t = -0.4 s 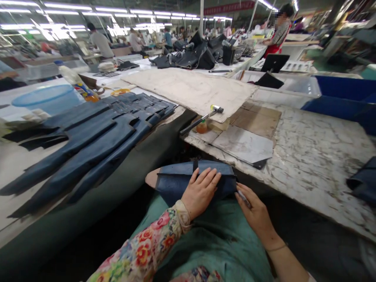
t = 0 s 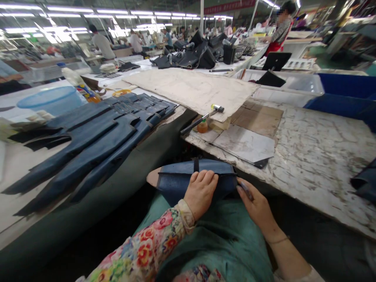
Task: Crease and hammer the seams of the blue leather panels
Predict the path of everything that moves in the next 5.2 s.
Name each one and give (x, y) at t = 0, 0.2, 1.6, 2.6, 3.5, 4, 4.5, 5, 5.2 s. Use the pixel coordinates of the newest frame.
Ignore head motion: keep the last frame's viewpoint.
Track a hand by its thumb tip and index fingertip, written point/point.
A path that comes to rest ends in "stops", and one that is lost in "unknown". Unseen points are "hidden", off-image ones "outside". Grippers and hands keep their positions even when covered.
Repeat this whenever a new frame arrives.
blue leather panel with black seams: (191, 180) (190, 179) (188, 180) (194, 182) (194, 180) (196, 181) (193, 185) (187, 185) (182, 185)
small grey creasing tool: (246, 190) (245, 171) (219, 176) (203, 178) (198, 178) (203, 175) (198, 178) (178, 175) (169, 176)
left hand: (213, 185)/(218, 177) (222, 183)/(226, 174) (212, 185)/(214, 176) (191, 196)/(194, 183) (193, 187)/(197, 179) (194, 187)/(197, 179) (182, 188)/(185, 178) (173, 188)/(177, 178) (164, 187)/(167, 177)
right hand: (239, 189)/(235, 179) (237, 172)/(233, 167) (226, 187)/(218, 176) (208, 185)/(202, 179) (206, 184)/(199, 178) (211, 183)/(203, 175) (209, 184)/(199, 177) (182, 180)/(177, 177) (174, 181)/(168, 177)

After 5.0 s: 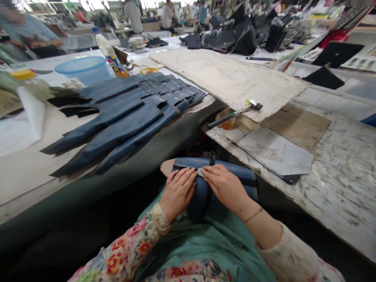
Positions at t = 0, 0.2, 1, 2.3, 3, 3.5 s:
blue leather panel with black seams: (210, 185) (204, 183) (199, 180) (218, 186) stops
metal-handled mallet: (237, 114) (237, 114) (237, 114) (237, 114) (245, 108) (199, 167)
small grey creasing tool: (201, 172) (191, 170) (168, 164) (240, 186) (240, 184) (240, 194)
left hand: (194, 183)/(199, 173) (184, 181)/(189, 170) (170, 177)/(167, 164) (203, 151)/(198, 155) (231, 121)/(224, 129) (178, 196)/(180, 195)
right hand: (206, 178)/(199, 173) (196, 176)/(190, 171) (172, 169)/(168, 167) (248, 197)/(240, 185) (247, 195)/(240, 183) (248, 206)/(243, 190)

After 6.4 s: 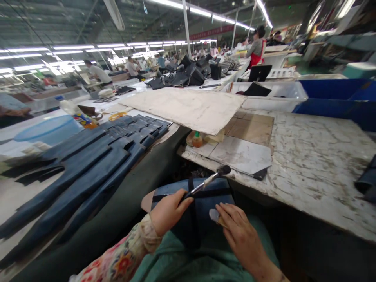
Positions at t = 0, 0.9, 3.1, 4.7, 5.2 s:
metal-handled mallet: (207, 182) (199, 134) stops
small grey creasing tool: (215, 215) (229, 191) (243, 171) (105, 163) (86, 192)
left hand: (191, 198)/(189, 201) (158, 186)/(159, 181) (102, 176)/(98, 165) unknown
right hand: (229, 224)/(216, 207) (230, 200)/(226, 188) (240, 175)/(238, 178) (106, 167)/(110, 162) (77, 195)/(77, 210)

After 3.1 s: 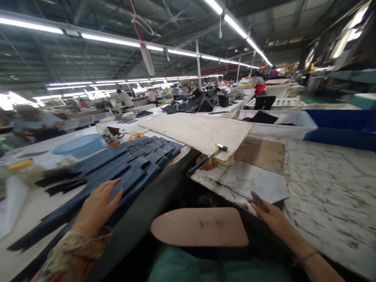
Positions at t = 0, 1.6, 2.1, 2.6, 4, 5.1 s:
blue leather panel with black seams: (97, 171) hidden hidden (133, 189) (204, 229) (205, 240)
small grey creasing tool: (257, 200) (125, 179) (111, 207) hidden (237, 200) (251, 239)
right hand: (254, 204)/(252, 207) (125, 183)/(128, 179) (105, 209)/(100, 224) unknown

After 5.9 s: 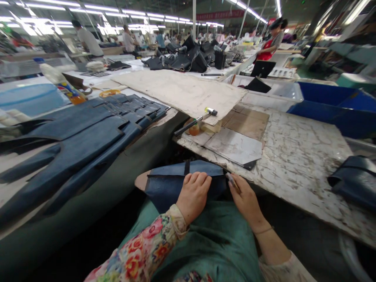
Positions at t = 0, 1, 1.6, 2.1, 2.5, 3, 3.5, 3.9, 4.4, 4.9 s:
small grey creasing tool: (231, 180) (226, 176) (207, 174) (223, 176) (198, 179) (195, 181) (189, 181) (190, 181) (188, 178) (205, 177)
left hand: (207, 187)/(212, 180) (216, 189)/(218, 179) (201, 184)/(204, 178) (194, 187)/(199, 179) (188, 190)/(192, 179) (180, 196)/(184, 183) (181, 193)/(182, 181) (186, 188)/(187, 182) stops
right hand: (230, 185)/(227, 176) (232, 189)/(227, 175) (212, 186)/(204, 176) (226, 187)/(221, 178) (203, 190)/(196, 181) (202, 189)/(195, 183) (196, 184)/(190, 182) (196, 185)/(190, 182) (194, 183)/(187, 178) (213, 183)/(205, 178)

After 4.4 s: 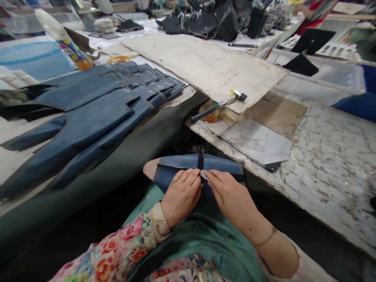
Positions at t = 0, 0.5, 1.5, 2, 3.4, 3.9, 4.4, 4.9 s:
blue leather panel with black seams: (200, 175) (199, 179) (201, 180) (199, 184) (189, 182) (196, 184) (199, 183) (203, 185)
small grey creasing tool: (204, 175) (224, 176) (206, 176) (224, 181) (154, 168) (167, 174) (201, 183) (213, 183)
left hand: (202, 186)/(203, 178) (201, 187)/(202, 180) (199, 187)/(201, 185) (192, 186)/(196, 178) (154, 180)/(153, 166) (159, 181)/(161, 167) (188, 186)/(192, 173) (207, 156)/(206, 154)
right hand: (212, 182)/(203, 174) (233, 186)/(223, 177) (212, 185)/(206, 183) (230, 189)/(221, 185) (162, 175)/(153, 171) (177, 181)/(166, 178) (212, 195)/(199, 185) (222, 195)/(211, 185)

